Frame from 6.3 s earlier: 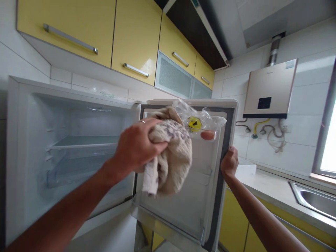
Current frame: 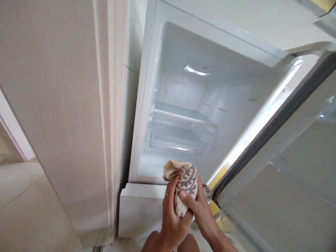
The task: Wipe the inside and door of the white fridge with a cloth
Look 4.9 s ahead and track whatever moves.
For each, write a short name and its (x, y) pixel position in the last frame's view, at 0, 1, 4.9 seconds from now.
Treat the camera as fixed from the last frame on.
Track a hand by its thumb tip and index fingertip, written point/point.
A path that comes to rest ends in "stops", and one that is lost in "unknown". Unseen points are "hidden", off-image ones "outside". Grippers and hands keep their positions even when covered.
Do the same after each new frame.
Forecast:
beige patterned cloth: (183, 183) (168, 172) hidden
left hand: (186, 202)/(176, 178) (137, 156)/(131, 151) (141, 151)/(132, 152)
right hand: (182, 189)/(190, 169) (169, 163)/(172, 162) unknown

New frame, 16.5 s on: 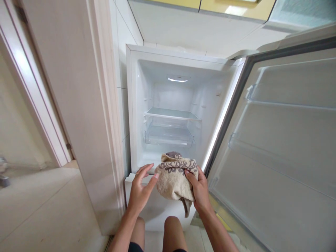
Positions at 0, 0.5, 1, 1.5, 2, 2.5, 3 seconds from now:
beige patterned cloth: (176, 179) (181, 186) (181, 189) (186, 193) (186, 193) (179, 182) (164, 159)
left hand: (156, 174)/(154, 166) (161, 170)/(161, 164) (162, 176)/(165, 172) (161, 180)/(162, 182) (162, 179)/(160, 182) (159, 169)/(161, 164) (178, 174)/(164, 151)
right hand: (185, 170)/(186, 167) (191, 176)/(190, 170) (191, 178)/(190, 173) (198, 181)/(196, 174) (199, 180)/(196, 174) (192, 170)/(192, 167) (172, 162)/(168, 149)

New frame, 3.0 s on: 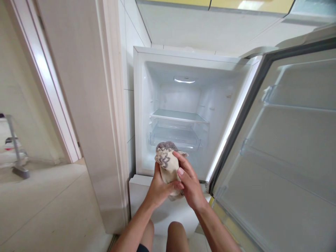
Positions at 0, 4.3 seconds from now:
beige patterned cloth: (169, 164) (168, 132)
left hand: (183, 181)/(169, 155) (169, 136)/(171, 131)
right hand: (177, 169)/(173, 154) (186, 140)/(182, 134)

